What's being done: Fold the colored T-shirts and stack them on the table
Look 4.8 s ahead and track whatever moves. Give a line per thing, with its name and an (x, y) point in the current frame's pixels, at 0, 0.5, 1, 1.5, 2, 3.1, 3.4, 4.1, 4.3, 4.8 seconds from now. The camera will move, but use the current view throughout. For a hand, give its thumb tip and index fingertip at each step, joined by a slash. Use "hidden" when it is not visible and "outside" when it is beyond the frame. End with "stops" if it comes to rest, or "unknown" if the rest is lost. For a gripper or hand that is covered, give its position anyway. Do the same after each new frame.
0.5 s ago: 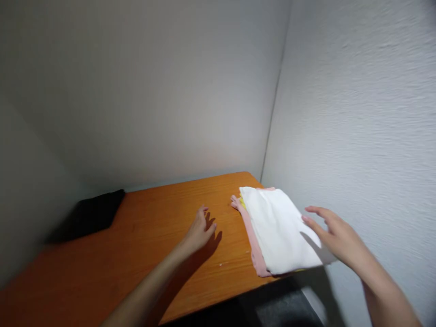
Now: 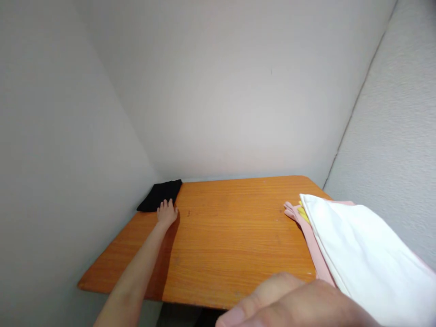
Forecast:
black T-shirt with logo: (161, 194) (201, 211) (229, 250) hidden hidden (237, 249) (237, 247) (237, 256) (236, 261) (236, 265)
left hand: (176, 208)/(171, 201) (205, 236)/(204, 236) (255, 301)/(251, 283) (231, 252)/(229, 263) (227, 272)/(208, 252) unknown

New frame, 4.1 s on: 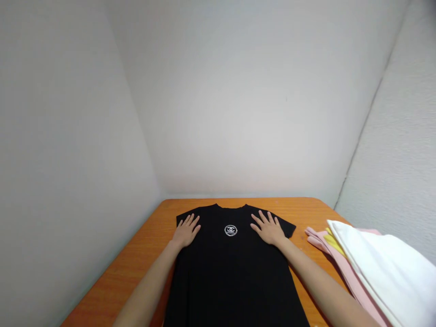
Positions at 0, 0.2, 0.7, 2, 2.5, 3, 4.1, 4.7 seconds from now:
black T-shirt with logo: (232, 268) (230, 272) (230, 273) (231, 272) (234, 277) (239, 280) (207, 259) (202, 288)
left hand: (200, 227)/(199, 219) (199, 227)/(199, 219) (199, 245)/(198, 230) (269, 314)/(257, 304) unknown
right hand: (251, 227)/(253, 217) (252, 226)/(253, 215) (250, 221)/(254, 211) (253, 183)/(254, 185) (211, 203)/(212, 202) (220, 235)/(226, 219) (167, 311)/(175, 275) outside

